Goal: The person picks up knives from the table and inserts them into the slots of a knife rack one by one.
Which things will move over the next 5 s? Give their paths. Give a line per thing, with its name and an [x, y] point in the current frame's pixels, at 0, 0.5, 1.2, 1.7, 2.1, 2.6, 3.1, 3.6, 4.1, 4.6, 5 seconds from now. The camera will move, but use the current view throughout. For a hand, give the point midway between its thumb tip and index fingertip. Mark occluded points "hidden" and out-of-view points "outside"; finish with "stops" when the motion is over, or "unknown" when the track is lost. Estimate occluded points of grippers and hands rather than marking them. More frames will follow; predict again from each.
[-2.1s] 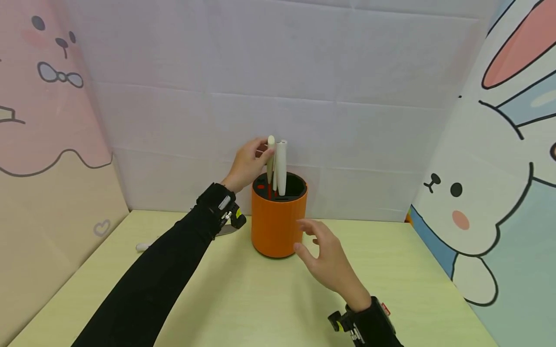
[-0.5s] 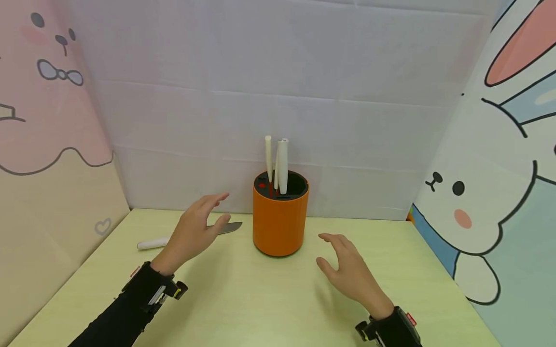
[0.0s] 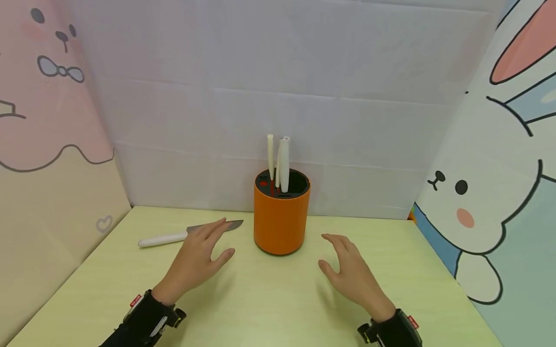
large white-handled kitchen knife: [191, 231] [191, 231] [191, 231] [191, 231] [188, 232] [189, 232] [188, 232] [184, 240] [192, 257] [207, 265] [221, 269]
left hand: [231, 238] [230, 246] [219, 244] [188, 232] [172, 235] [170, 240] [168, 241] [163, 250] [169, 264] [182, 270] [197, 273]

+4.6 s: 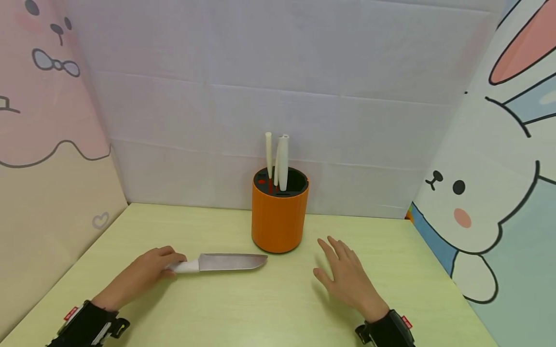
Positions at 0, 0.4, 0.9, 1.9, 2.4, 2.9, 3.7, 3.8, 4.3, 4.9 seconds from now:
large white-handled kitchen knife: [204, 263] [219, 268] [250, 271] [295, 276] [305, 279] stops
left hand: [179, 269] [194, 272] [226, 273] [271, 277] [281, 281] [281, 282] [277, 256] [274, 252] [261, 242] [253, 237]

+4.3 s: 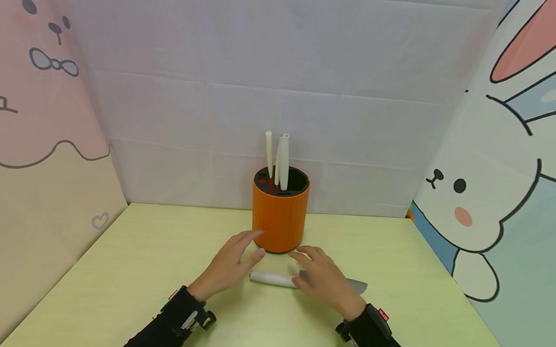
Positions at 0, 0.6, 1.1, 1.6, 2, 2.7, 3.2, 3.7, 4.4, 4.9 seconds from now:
large white-handled kitchen knife: [306, 280] [306, 280] [307, 281] [308, 282] [309, 275] [316, 248] [306, 246] [302, 245] [297, 249] [298, 249]
left hand: [262, 242] [254, 237] stops
right hand: [290, 267] [276, 280] [278, 281] [279, 280] [283, 270] [300, 235] [301, 230] stops

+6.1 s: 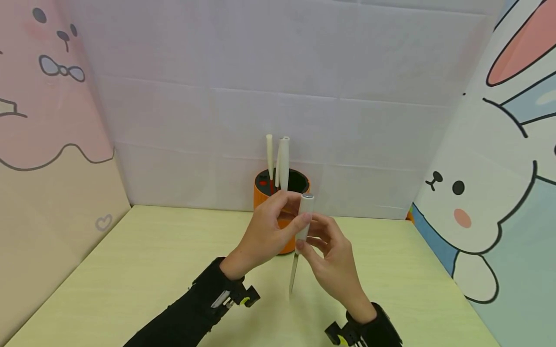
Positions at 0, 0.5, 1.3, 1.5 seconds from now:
large white-handled kitchen knife: [298, 249] [295, 239] [285, 173] [284, 156]
left hand: [307, 210] [303, 192] [291, 123] [289, 108]

